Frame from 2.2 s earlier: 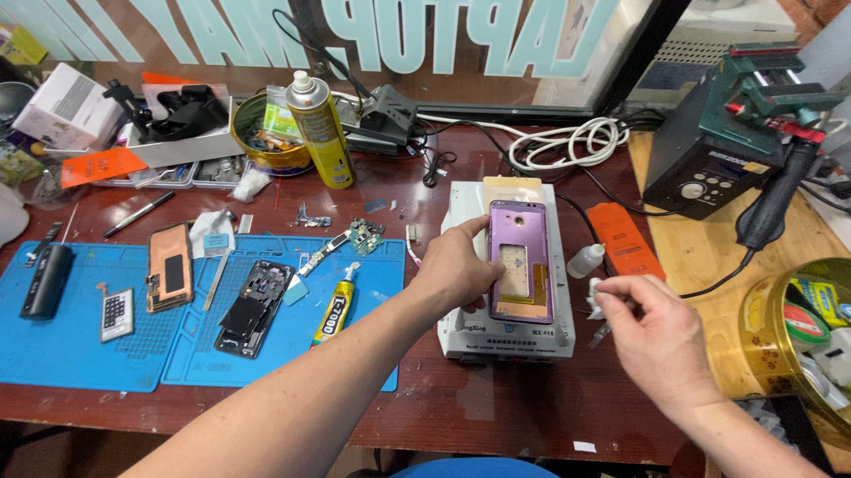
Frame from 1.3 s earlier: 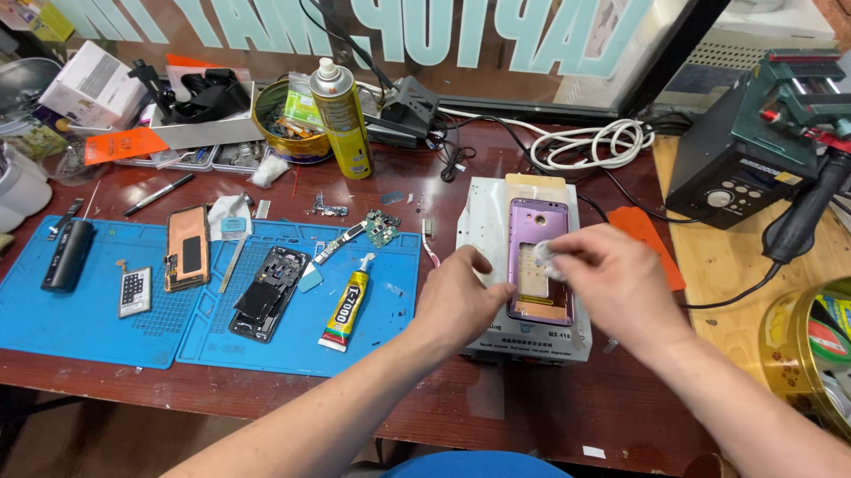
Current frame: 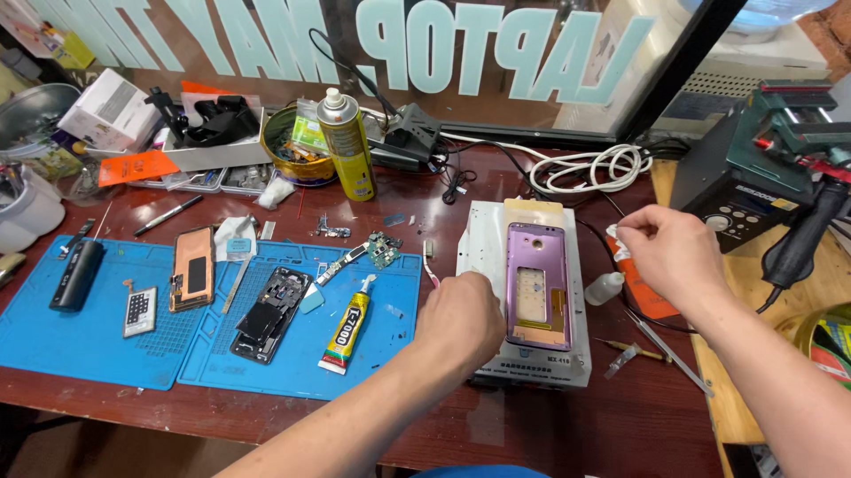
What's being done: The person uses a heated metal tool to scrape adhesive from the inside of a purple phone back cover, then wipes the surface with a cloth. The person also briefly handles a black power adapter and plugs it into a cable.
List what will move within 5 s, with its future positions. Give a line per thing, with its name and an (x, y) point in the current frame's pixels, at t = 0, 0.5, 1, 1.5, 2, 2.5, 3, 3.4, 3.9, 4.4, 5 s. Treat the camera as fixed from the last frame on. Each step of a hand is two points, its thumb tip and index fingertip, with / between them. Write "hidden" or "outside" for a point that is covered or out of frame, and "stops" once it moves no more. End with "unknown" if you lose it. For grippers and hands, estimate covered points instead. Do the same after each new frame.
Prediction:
purple phone frame: (537, 285) (537, 285) (547, 294) (494, 227) (489, 235) (508, 244) (519, 246) (510, 228) (529, 234) (521, 232) (532, 189)
small white wiping cloth: (618, 243) (600, 274) (591, 309) (584, 302) (577, 295) (588, 250) (540, 269) (534, 287) (566, 222) (550, 260) (564, 273)
left hand: (506, 296)/(491, 309) (546, 282)/(495, 214) (567, 293)/(513, 225) (452, 202)/(505, 214) (453, 208)/(521, 211) (471, 216)/(532, 222) (481, 219)/(525, 228) (477, 210)/(540, 211) (492, 215)/(550, 215) (487, 210)/(544, 211) (482, 158)/(544, 171)
right hand: (627, 236)/(628, 233) (608, 267)/(604, 264) (598, 299)/(592, 295) (578, 298)/(531, 276) (581, 294)/(579, 274) (595, 253)/(588, 234) (551, 269)/(550, 263) (547, 293)/(537, 293) (584, 220)/(582, 208) (555, 257)/(544, 254) (576, 274)/(579, 273)

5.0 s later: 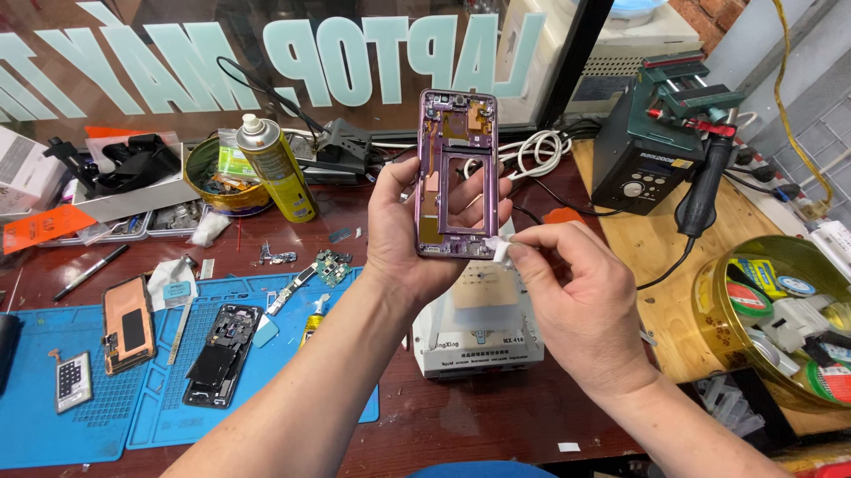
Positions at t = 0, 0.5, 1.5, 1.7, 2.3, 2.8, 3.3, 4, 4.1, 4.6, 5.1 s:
purple phone frame: (457, 174) (447, 175) (481, 255) (482, 255) (462, 248) (462, 248) (462, 248) hidden hidden hidden hidden
small white wiping cloth: (501, 248) (504, 260) (507, 273) (510, 274) (405, 236) (359, 296) (322, 288) (253, 274) (253, 274) (253, 274) hidden
black handheld tool with thin metal rod: (7, 349) (7, 349) (7, 349) (7, 349) (7, 349) (7, 349) (7, 349) (7, 349) outside outside outside
left hand: (410, 152)/(471, 156) (393, 148)/(458, 163) (449, 229)/(451, 236) (441, 250)/(440, 238) (403, 230)/(401, 232) (354, 282)/(353, 284) (318, 236)/(353, 241) outside outside outside outside
right hand: (512, 247)/(515, 247) (455, 253)/(455, 250) (502, 264)/(502, 270) (503, 263)/(506, 266) (421, 207)/(410, 204) (353, 250)/(360, 224) (366, 224)/(372, 236) (44, 349)/(45, 350) outside outside outside

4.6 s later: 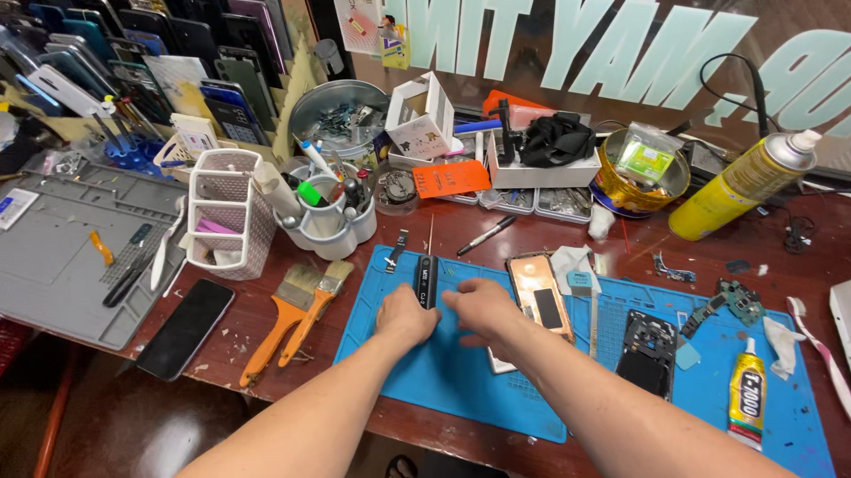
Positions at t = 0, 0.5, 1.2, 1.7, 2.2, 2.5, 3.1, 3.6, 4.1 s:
black handheld tool with thin metal rod: (425, 285) (446, 202) (435, 189) (432, 179) (427, 208) (411, 208) (393, 207) (340, 180) (191, 148)
left hand: (443, 314)/(413, 298) (402, 229)/(408, 217) (385, 209)/(394, 197) (397, 198)/(390, 191) (373, 216)/(385, 216) (359, 213)/(372, 212) (347, 205)/(356, 207) (267, 171)/(278, 175) (79, 126)/(92, 134)
right hand: (444, 294)/(458, 288) (386, 205)/(403, 201) (369, 184)/(380, 179) (382, 166)/(379, 182) (387, 181)/(382, 195) (370, 183)/(365, 196) (350, 182)/(345, 194) (270, 142)/(270, 164) (38, 95)/(59, 104)

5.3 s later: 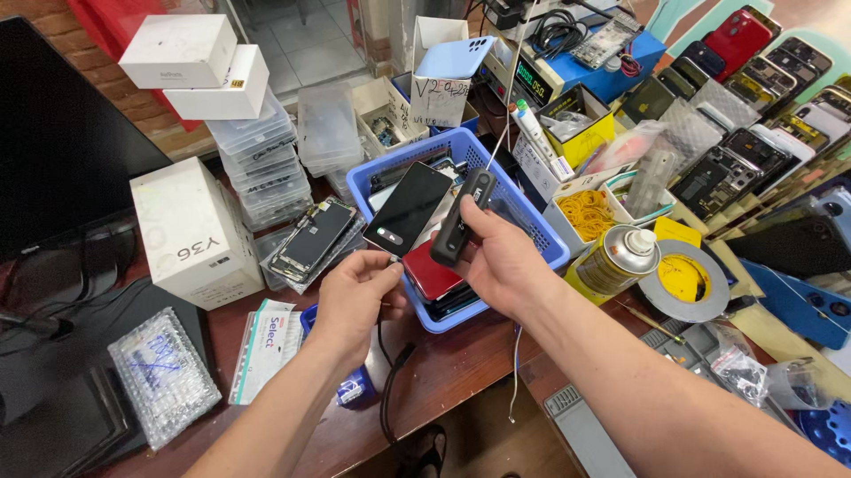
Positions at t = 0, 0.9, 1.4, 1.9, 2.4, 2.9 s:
black handheld tool with thin metal rod: (463, 216) (496, 206) (497, 199) (505, 222) (465, 213) (443, 204)
black charging cable: (391, 372) (419, 352) (417, 349) (435, 362) (418, 364) (383, 346)
left hand: (400, 267)/(401, 263) (469, 239)/(467, 235) (468, 242)/(467, 240) (490, 261)/(461, 243) (468, 244)/(452, 242) (428, 236)/(420, 211)
right hand: (469, 195)/(452, 205) (503, 181)/(490, 198) (500, 180)/(489, 198) (500, 210)/(491, 228) (459, 222)/(457, 227) (455, 231)/(450, 233)

